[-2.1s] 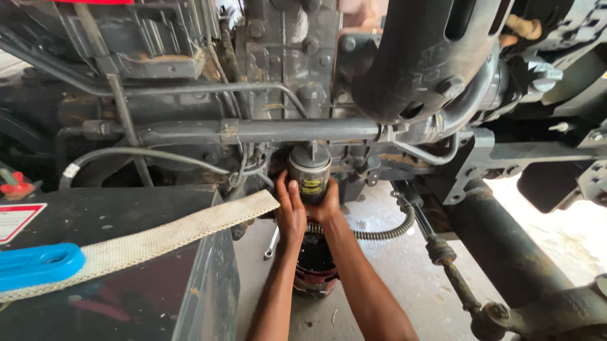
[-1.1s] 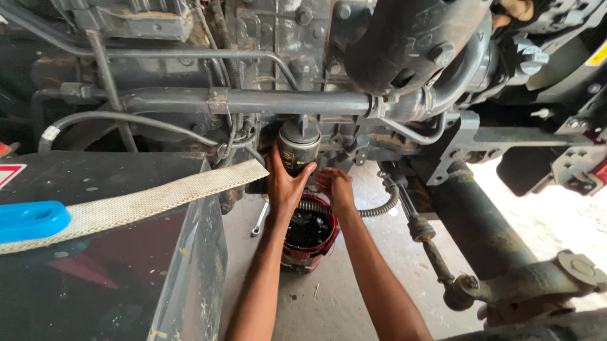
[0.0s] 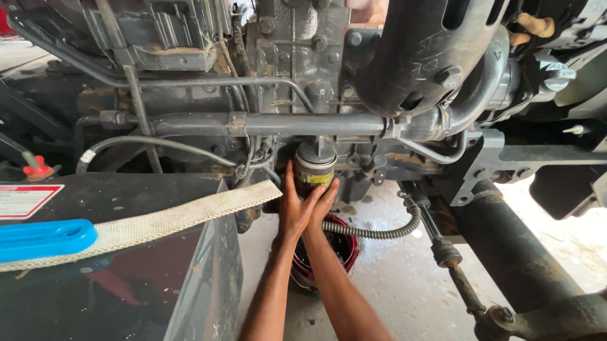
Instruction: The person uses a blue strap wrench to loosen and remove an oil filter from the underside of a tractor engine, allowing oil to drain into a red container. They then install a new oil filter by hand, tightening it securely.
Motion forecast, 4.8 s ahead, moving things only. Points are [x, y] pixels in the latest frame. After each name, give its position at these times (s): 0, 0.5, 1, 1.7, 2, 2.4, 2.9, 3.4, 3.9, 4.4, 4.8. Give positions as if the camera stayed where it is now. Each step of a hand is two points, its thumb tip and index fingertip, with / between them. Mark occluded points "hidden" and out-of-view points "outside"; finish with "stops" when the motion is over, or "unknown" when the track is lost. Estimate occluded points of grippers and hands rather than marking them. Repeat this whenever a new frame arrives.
black oil filter with yellow label: [315, 171] [314, 172] [314, 171] [313, 173] [310, 173] [311, 167] [310, 176] [309, 181] stops
left hand: [322, 186]/[290, 161] [320, 185]/[289, 161] [321, 186]/[288, 162] [318, 187]/[290, 165] [313, 187]/[289, 168] [313, 188]/[284, 166] [302, 201]/[282, 183] [303, 204]/[287, 185] [300, 207]/[288, 187] [303, 208]/[288, 185] [304, 210]/[289, 186]
right hand: [334, 181]/[334, 175] [336, 179]/[316, 169] [343, 181]/[310, 174] [341, 185]/[323, 190] [334, 183]/[308, 182] [344, 181]/[326, 182] [350, 210]/[345, 207] [332, 211]/[329, 206] [303, 207]/[329, 179] [310, 205]/[335, 182] [310, 206]/[332, 186]

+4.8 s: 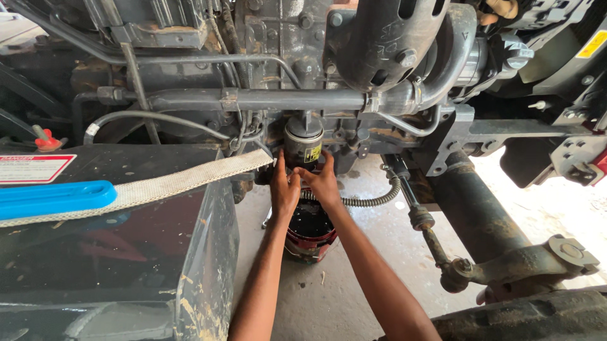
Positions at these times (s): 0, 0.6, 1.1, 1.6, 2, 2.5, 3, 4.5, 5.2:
left hand: [293, 173]/[279, 150] [291, 174]/[280, 150] [297, 170]/[280, 149] [294, 174]/[276, 152] [286, 179]/[279, 168] [276, 117]/[269, 116] [507, 59]/[435, 107] unknown
right hand: [299, 170]/[320, 152] [306, 168]/[318, 153] [300, 169]/[317, 155] [314, 171]/[327, 158] [322, 178]/[318, 180] [318, 185]/[268, 205] unknown

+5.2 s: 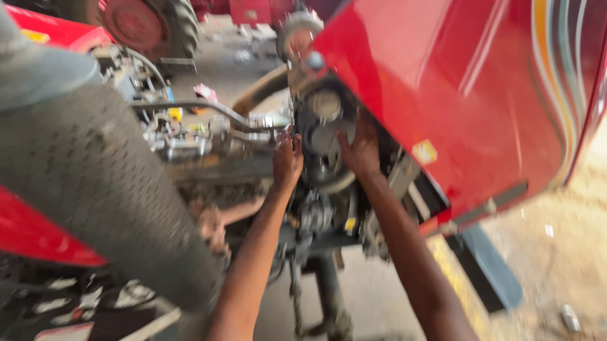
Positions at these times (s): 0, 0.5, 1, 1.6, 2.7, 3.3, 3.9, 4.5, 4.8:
round black air filter cover: [327, 128] [337, 130] [337, 131] [346, 124] [340, 128] [341, 133] [342, 119] [318, 158] [343, 259]
left hand: [300, 137]/[292, 131] [310, 110]/[302, 114] [280, 101]/[283, 101] [331, 107]/[327, 94] [324, 106]/[322, 91] [326, 107]/[324, 93] [321, 139]/[309, 126] [290, 201]/[284, 192] [300, 265]/[297, 254]
right hand: [338, 134]/[358, 112] [342, 129]/[364, 105] [346, 130]/[365, 109] [371, 110]/[378, 99] [339, 154]/[334, 152] [343, 170]/[337, 168] [320, 112]/[342, 81] [290, 132]/[314, 102] [348, 239]/[368, 222]

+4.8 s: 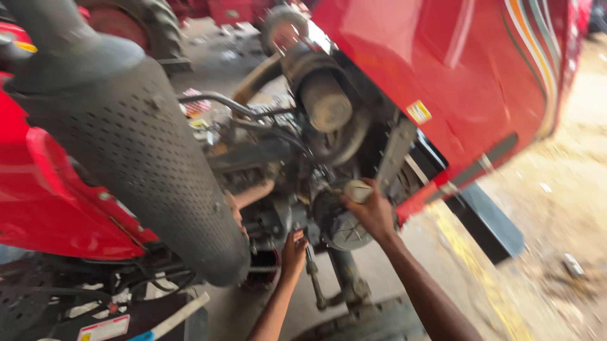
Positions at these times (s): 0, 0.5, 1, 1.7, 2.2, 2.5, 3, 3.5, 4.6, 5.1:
round black air filter cover: [343, 220] [429, 300] [457, 326] [461, 296] [440, 321] [437, 314] [453, 316] [455, 334] outside outside
left hand: [306, 237]/[302, 229] outside/[353, 338] outside outside outside [420, 319]/[416, 309] outside/[425, 330] outside/[383, 340] outside outside
right hand: [345, 200]/[362, 183] [482, 302]/[467, 298] [508, 323]/[494, 324] outside/[484, 339] outside [428, 322]/[439, 318] [454, 337]/[470, 332] outside outside outside

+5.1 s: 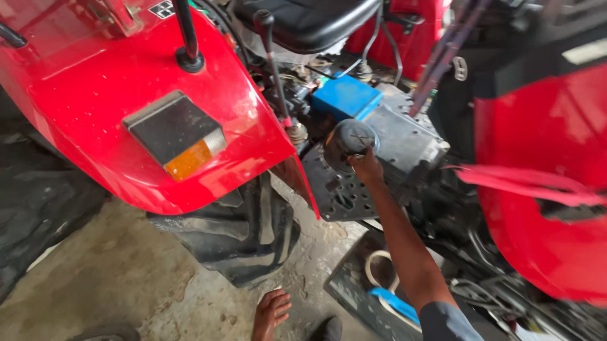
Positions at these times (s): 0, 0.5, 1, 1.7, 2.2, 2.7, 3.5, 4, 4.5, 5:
left hand: [278, 289]/[281, 291] [324, 259]/[329, 255] outside outside outside outside outside outside outside outside
right hand: [348, 157]/[367, 148] [391, 232]/[387, 216] outside outside outside unknown

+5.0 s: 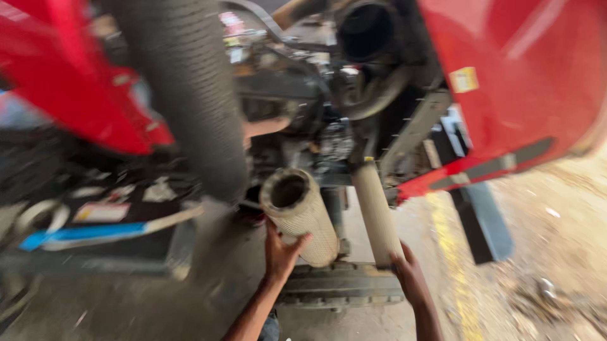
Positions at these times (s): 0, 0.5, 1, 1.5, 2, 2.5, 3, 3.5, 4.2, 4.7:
wide mesh air filter cylinder: [300, 217] [133, 321] outside outside outside outside [41, 170] [1, 166] [12, 165] [12, 165]
slim beige air filter cylinder: [377, 214] [231, 293] outside outside outside outside outside outside outside hidden
left hand: [309, 237]/[274, 206] outside outside outside outside outside outside outside outside outside/[92, 340]
right hand: [394, 255]/[392, 242] [290, 303]/[278, 289] [11, 258]/[27, 241] outside outside outside [26, 174]/[28, 160] outside [17, 205]/[28, 202] outside

